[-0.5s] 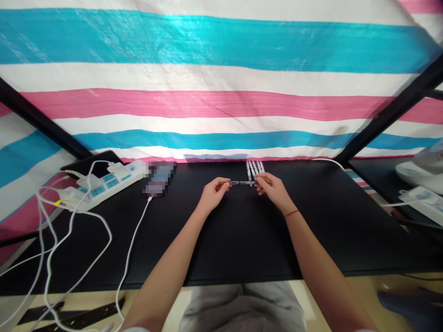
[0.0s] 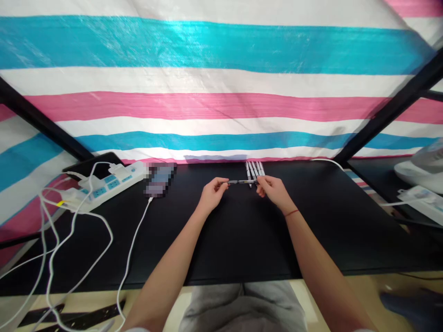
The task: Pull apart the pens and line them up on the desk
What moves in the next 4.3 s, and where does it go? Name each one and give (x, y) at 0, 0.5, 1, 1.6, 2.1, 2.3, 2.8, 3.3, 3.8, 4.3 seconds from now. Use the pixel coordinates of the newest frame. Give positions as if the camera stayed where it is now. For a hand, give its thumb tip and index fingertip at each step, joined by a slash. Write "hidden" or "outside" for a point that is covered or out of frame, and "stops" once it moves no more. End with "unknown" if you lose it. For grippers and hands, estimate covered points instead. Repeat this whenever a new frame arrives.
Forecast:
dark gray pen: (242, 182) (242, 181) (243, 181) (245, 183) (246, 181) (248, 181) (251, 181) (251, 191) stops
left hand: (227, 184)/(228, 181) (226, 183)/(227, 181) (229, 184)/(229, 181) (230, 184)/(230, 183) (231, 186)/(231, 185) (231, 185)/(232, 184) (240, 195)/(238, 194) (252, 203)/(252, 200) stops
right hand: (258, 178)/(258, 188) (256, 182)/(255, 182) (256, 181)/(255, 178) (258, 178)/(258, 187) (260, 177)/(258, 185) (258, 182)/(257, 173) (260, 177)/(259, 169) (252, 183)/(255, 172) stops

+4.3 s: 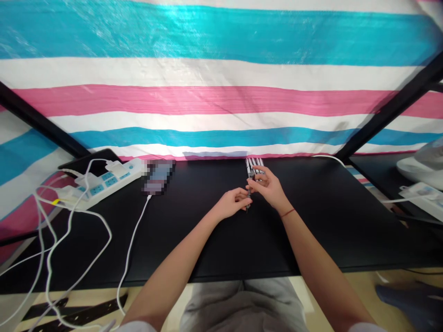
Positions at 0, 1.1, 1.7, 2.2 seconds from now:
dark gray pen: (249, 190) (249, 194) (248, 193) (231, 174)
left hand: (254, 201)/(250, 198) (254, 203)/(249, 200) (254, 203)/(249, 201) (241, 186)/(236, 186)
right hand: (251, 182)/(252, 170) (251, 183)/(252, 173) (251, 183)/(251, 172) (242, 189)/(240, 184)

